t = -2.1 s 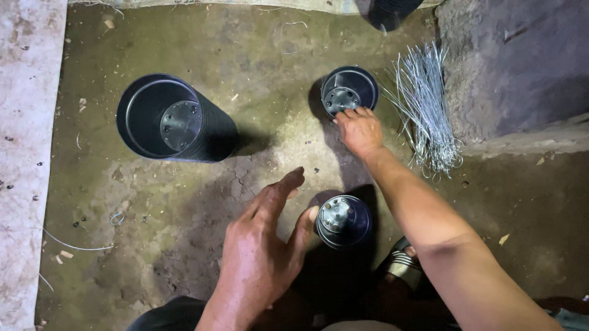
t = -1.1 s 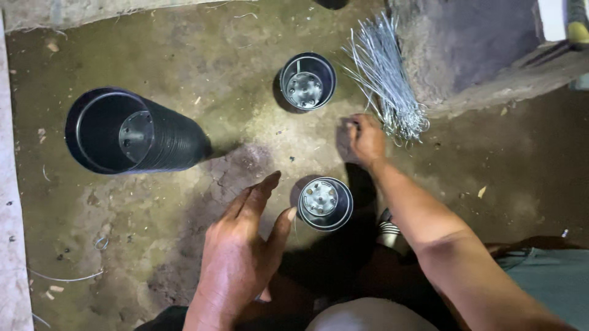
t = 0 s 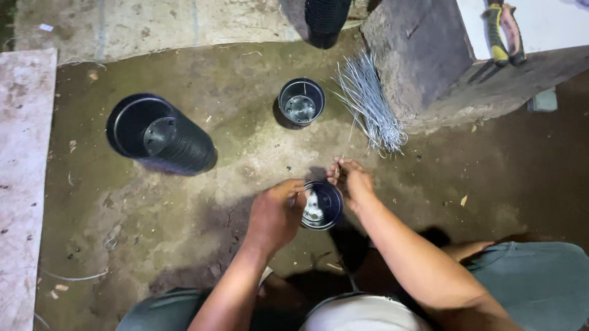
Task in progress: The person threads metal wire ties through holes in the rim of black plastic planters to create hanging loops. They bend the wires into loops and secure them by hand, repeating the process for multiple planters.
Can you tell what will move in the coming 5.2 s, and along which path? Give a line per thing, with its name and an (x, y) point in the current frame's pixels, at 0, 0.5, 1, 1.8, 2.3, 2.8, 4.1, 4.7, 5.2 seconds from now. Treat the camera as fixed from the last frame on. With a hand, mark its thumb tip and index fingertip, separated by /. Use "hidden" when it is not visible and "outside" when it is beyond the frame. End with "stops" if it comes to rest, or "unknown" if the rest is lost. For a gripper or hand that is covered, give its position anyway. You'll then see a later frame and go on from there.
looped metal wire hanger: (338, 165) (295, 168) (270, 174) (260, 174) (330, 197) (332, 203) (278, 239) (325, 202) (314, 209)
left hand: (307, 194)/(307, 184) (302, 180)/(308, 174) (259, 164)/(268, 157) (257, 168)/(265, 161) (327, 203)/(333, 203) (333, 208)/(338, 209) (339, 221)/(339, 224) (326, 203)/(328, 196) (321, 211)/(320, 202)
right hand: (341, 161)/(335, 161) (312, 199)/(309, 207) (324, 244)/(321, 249) (312, 259)/(307, 255) (344, 196)/(339, 186) (343, 195)/(341, 197) (347, 215)/(343, 209) (344, 184)/(349, 183) (343, 204)/(343, 185)

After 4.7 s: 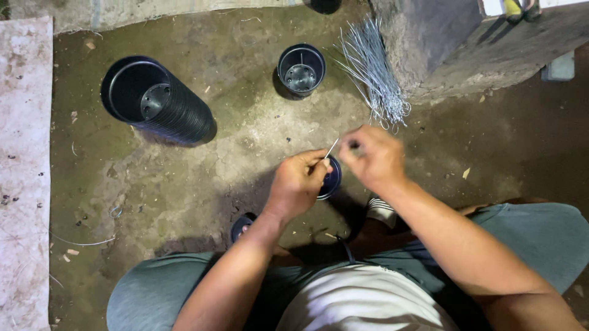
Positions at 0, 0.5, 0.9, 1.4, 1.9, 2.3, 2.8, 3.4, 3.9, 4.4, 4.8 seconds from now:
looped metal wire hanger: (324, 161) (313, 167) (324, 123) (310, 154) (339, 193) (337, 192) (346, 185) (323, 175) (327, 171) (317, 168) (319, 169)
left hand: (325, 161)/(328, 155) (320, 169)/(319, 161) (309, 148)/(301, 135) (297, 142)/(297, 131) (341, 170)/(343, 167) (344, 177)/(349, 178) (346, 175)/(347, 170) (317, 149)/(322, 147) (312, 149)/(317, 145) (306, 146)/(317, 135) (310, 150)/(322, 137)
right hand: (344, 142)/(349, 140) (342, 161)/(343, 141) (347, 146)/(345, 147) (335, 173)/(330, 167) (347, 152)/(343, 153) (359, 144)/(354, 144) (356, 144)/(352, 148) (337, 180)/(334, 180) (345, 174)/(341, 175) (359, 165)/(355, 166) (373, 160)/(368, 158)

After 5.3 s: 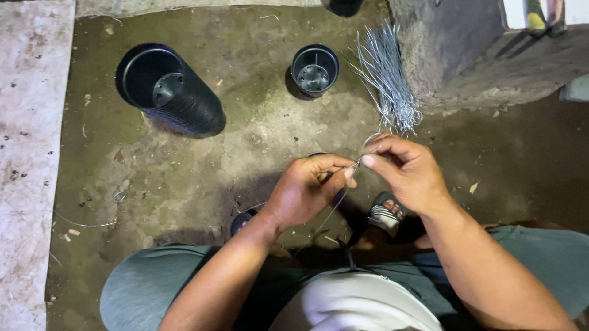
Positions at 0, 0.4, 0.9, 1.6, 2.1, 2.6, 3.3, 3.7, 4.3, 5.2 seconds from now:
black plastic planter: (319, 157) (319, 157) (319, 157) (319, 157) (319, 157) (319, 157) (319, 157) (319, 157) (319, 157) (355, 148)
looped metal wire hanger: (346, 188) (346, 193) (350, 198) (344, 194) (327, 188) (332, 178) (282, 147) (298, 121) (327, 108) (326, 71)
left hand: (345, 178)/(353, 169) (347, 184)/(360, 175) (359, 180)/(362, 177) (350, 178)/(353, 165) (341, 163)/(351, 156) (338, 158)/(344, 145) (264, 114)/(266, 102) (282, 109)/(279, 87) (276, 145)/(276, 137) (334, 159)/(331, 138)
right hand: (366, 161)/(363, 155) (363, 168)/(363, 166) (365, 167)/(364, 168) (367, 158)/(367, 163) (356, 171)/(351, 167) (355, 162)/(352, 150) (315, 237)/(311, 230) (352, 184)/(351, 181) (397, 135)/(394, 131) (364, 147)/(366, 132)

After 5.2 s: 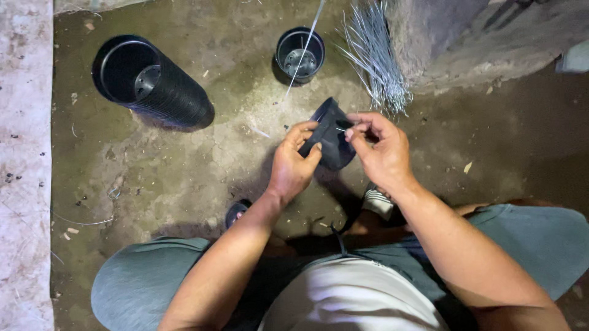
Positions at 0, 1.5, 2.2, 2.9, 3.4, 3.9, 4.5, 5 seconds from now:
black plastic planter: (331, 136) (303, 132) (316, 142) (327, 157) (329, 173) (319, 156) (320, 144) (324, 152)
looped metal wire hanger: (304, 55) (279, 45) (248, 124) (247, 122) (261, 85) (276, 72) (331, 61) (328, 62)
left hand: (319, 147)/(315, 125) (328, 152)/(331, 134) (334, 152)/(331, 133) (334, 146)/(329, 137) (335, 151)/(334, 145) (331, 163)/(335, 158) (328, 158)/(329, 157) (333, 154)/(327, 142)
right hand: (348, 133)/(349, 117) (345, 137)/(344, 127) (346, 132)/(345, 128) (341, 144)/(342, 140) (340, 158)/(341, 137) (338, 165)/(342, 160) (335, 161)/(338, 153) (340, 151)/(339, 148)

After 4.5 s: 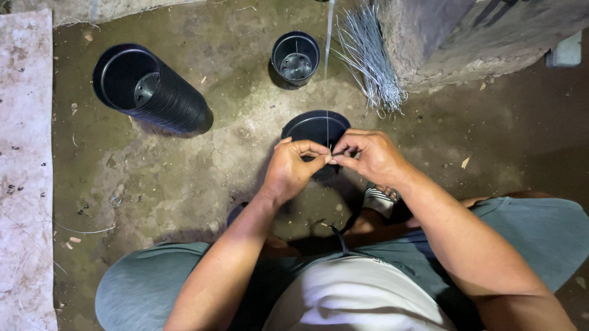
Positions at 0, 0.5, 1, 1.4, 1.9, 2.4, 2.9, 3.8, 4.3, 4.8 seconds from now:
black plastic planter: (318, 143) (322, 151) (319, 156) (321, 170) (322, 180) (321, 182) (315, 177) (316, 180) (295, 178) (292, 175)
looped metal wire hanger: (327, 64) (324, 65) (294, 70) (287, 70) (292, 70) (298, 62) (300, 56) (307, 59) (267, 42) (282, 60)
left hand: (327, 158)/(328, 158) (331, 155)/(326, 143) (328, 148)/(331, 146) (321, 144)/(321, 142) (331, 152)/(330, 150) (325, 146)/(323, 145) (322, 146)/(320, 144) (305, 135)/(307, 133) (246, 110)/(263, 116) (238, 109)/(256, 116)
right hand: (333, 161)/(337, 153) (338, 152)/(337, 149) (336, 156)/(335, 152) (333, 158)/(333, 156) (331, 160)/(337, 159) (330, 167)/(329, 162) (329, 167)/(331, 158) (377, 106)/(380, 103) (371, 124)/(374, 118) (359, 132)/(353, 125)

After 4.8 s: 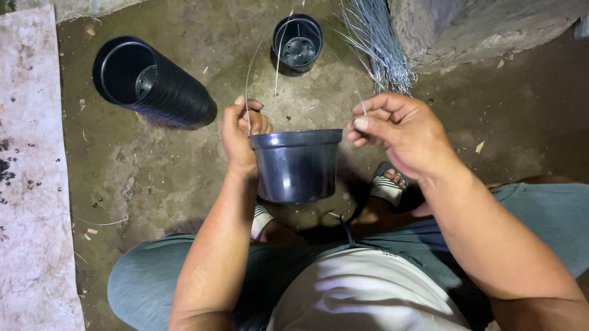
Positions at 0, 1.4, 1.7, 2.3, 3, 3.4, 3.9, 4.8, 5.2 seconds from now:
black plastic planter: (295, 166) (297, 166) (294, 166) (300, 170) (300, 165) (305, 155) (305, 162) (323, 119) (326, 115)
looped metal wire hanger: (279, 46) (282, 44) (289, 46) (290, 45) (273, 39) (245, 23) (259, 31) (318, 41) (294, 37)
left hand: (237, 100)/(256, 107) (240, 101)/(260, 110) (239, 102)/(261, 110) (246, 102)/(268, 111) (239, 101)/(261, 111) (239, 103)/(261, 114) (240, 103)/(262, 115) (330, 138)/(333, 124) (329, 141)/(333, 132)
right hand: (363, 120)/(357, 113) (353, 130)/(350, 122) (355, 132)/(352, 122) (345, 139)/(343, 128) (346, 133)/(346, 125) (348, 122)/(350, 119) (356, 130)/(351, 124) (342, 148)/(348, 132) (340, 145)/(348, 134)

